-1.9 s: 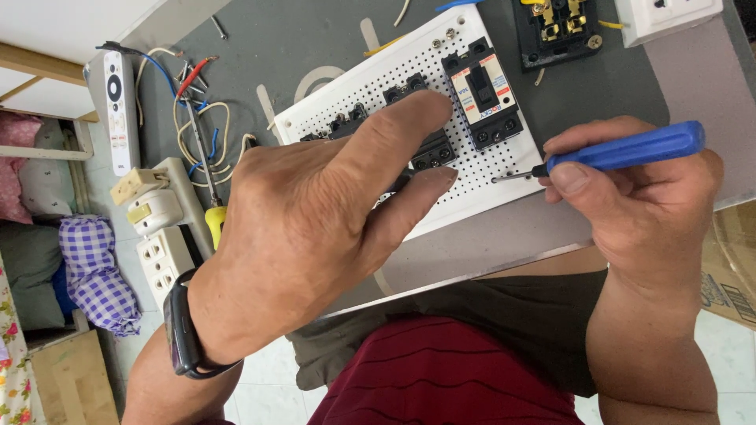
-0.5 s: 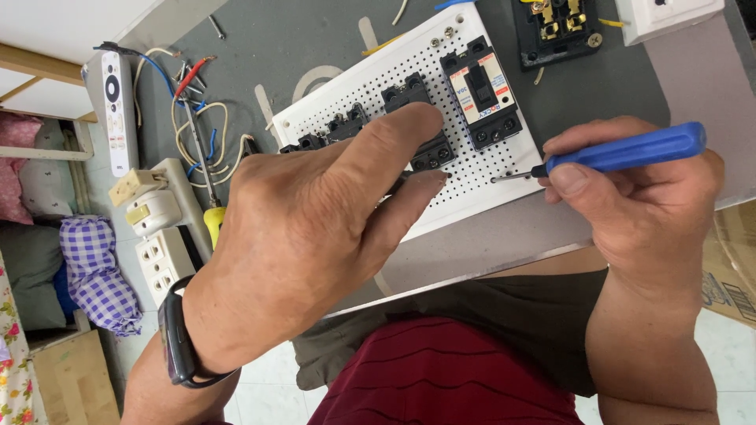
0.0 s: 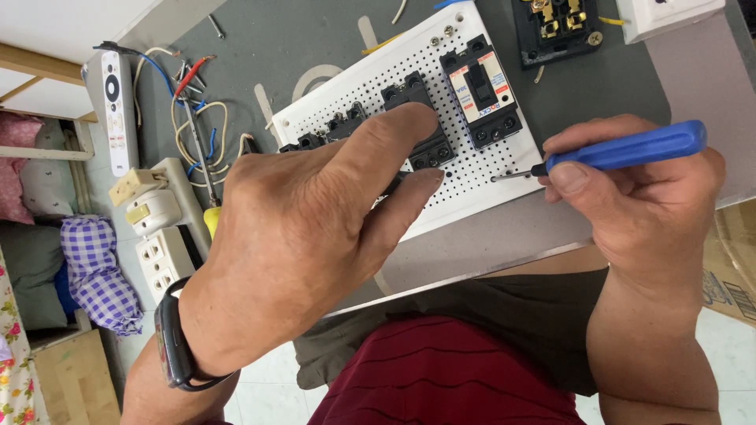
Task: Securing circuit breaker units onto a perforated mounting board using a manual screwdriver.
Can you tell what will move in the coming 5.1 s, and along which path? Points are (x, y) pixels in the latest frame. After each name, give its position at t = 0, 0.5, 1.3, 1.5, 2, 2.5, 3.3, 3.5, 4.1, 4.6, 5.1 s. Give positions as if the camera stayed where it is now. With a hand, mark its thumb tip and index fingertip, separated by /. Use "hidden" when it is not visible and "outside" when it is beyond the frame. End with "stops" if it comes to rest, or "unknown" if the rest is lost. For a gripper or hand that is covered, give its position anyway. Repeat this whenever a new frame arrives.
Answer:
left hand: (430, 172)/(417, 124) (429, 171)/(416, 124) (443, 169)/(440, 118) (438, 171)/(433, 120) (438, 170)/(433, 122) (447, 172)/(444, 125) (434, 174)/(464, 128) (447, 181)/(483, 130) (425, 147)/(437, 134) (454, 172)/(436, 151) (402, 167)/(443, 168)

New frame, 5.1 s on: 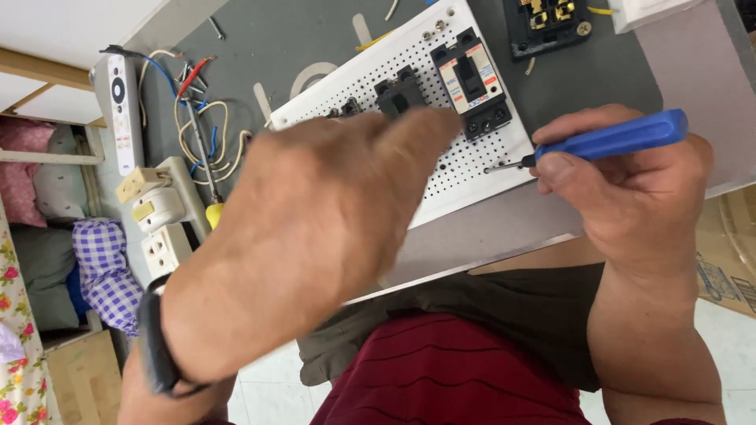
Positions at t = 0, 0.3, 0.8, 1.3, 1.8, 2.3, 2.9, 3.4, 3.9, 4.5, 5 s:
blue-handled screwdriver: (599, 142) (600, 141) (600, 142) (600, 142) (599, 141) (600, 142) (611, 161) (592, 146) (720, 126) (578, 134) (578, 134)
dark screwdriver with light blue cap: hidden hidden hidden hidden (405, 108) hidden hidden hidden hidden (414, 95) (474, 64)
left hand: (388, 151)/(428, 150) (436, 111)/(414, 118) (399, 129)/(460, 87) (463, 126)/(407, 106) (396, 113)/(409, 95) (413, 110)/(423, 84) (392, 123)/(395, 110) (418, 111)/(387, 92) (444, 94)/(436, 57) (457, 90)/(390, 91) (455, 97)/(440, 112)
right hand: (540, 152)/(543, 137) (540, 151)/(541, 137) (539, 153)/(543, 136) (540, 152)/(543, 135) (538, 154)/(542, 137) (540, 154)/(544, 136) (553, 159)/(567, 141) (531, 157)/(557, 131) (693, 125)/(704, 99) (624, 48)/(613, 12) (402, 30)/(421, 46)

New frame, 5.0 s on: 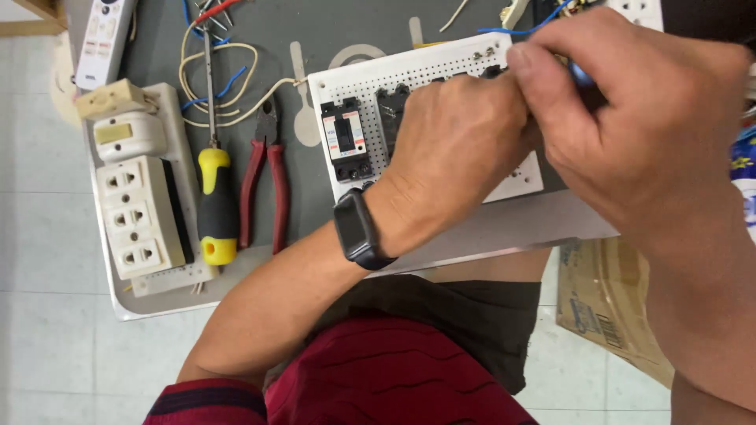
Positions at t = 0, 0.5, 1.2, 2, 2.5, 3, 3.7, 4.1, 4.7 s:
dark screwdriver with light blue cap: (574, 83) (512, 111) (501, 114) (541, 80) (530, 89) (529, 100) hidden hidden (496, 104)
left hand: (522, 109)/(501, 118) (411, 231)/(403, 194) (405, 237)/(390, 199) (476, 402)/(483, 416) (389, 229)/(377, 200) (377, 233)/(376, 216) (375, 235)/(372, 219) (378, 231)/(377, 215) (408, 233)/(403, 207)
right hand: (526, 41)/(533, 58) (506, 103)/(481, 56) (494, 84)/(477, 48) (547, 37)/outside (535, 69)/(515, 27) (531, 80)/(516, 32) unknown

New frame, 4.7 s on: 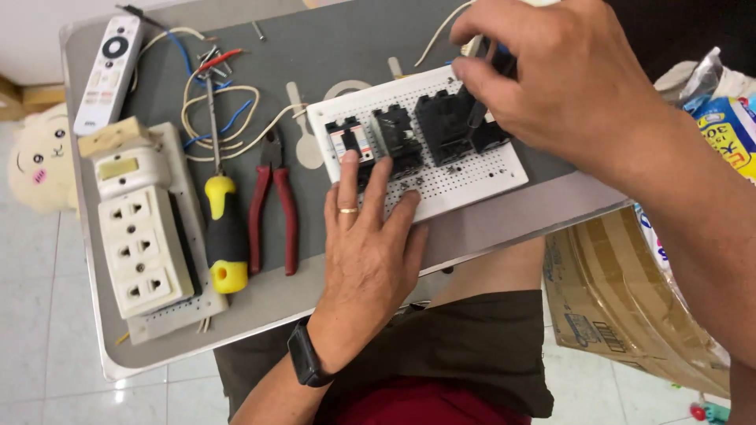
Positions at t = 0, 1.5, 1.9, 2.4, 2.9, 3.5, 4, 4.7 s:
dark screwdriver with light blue cap: (489, 85) (488, 82) (490, 82) (496, 89) (495, 93) (496, 94) (499, 89) (508, 88)
left hand: (421, 225)/(414, 198) (419, 221)/(413, 195) (420, 222)/(414, 196) (421, 221)/(414, 194) (421, 222)/(414, 197) (420, 223)/(414, 196) (422, 222)/(414, 196) (413, 216)/(400, 170)
right hand: (471, 61)/(458, 44) (469, 72)/(451, 48) (463, 82)/(444, 43) (486, 70)/(473, 48) (492, 84)/(454, 55) (469, 74)/(479, 51) (489, 79)/(471, 34) (491, 75)/(474, 44)

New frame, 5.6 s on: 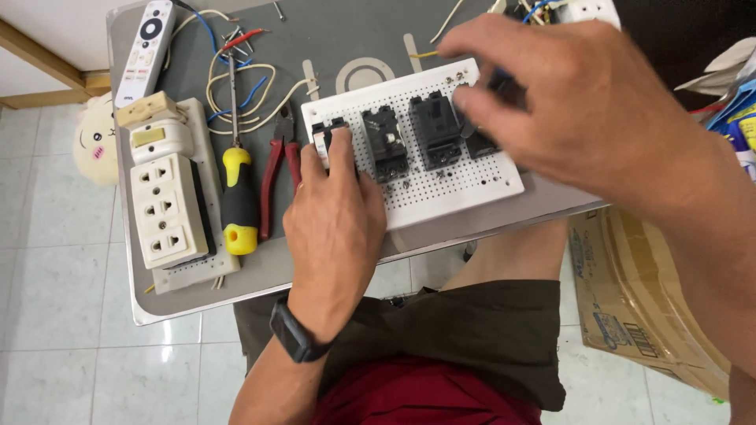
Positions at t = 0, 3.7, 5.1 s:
white perforated board with circuit breakers: (411, 148) (392, 153) (392, 153)
left hand: (359, 180)/(344, 135) (343, 201)/(359, 189) unknown

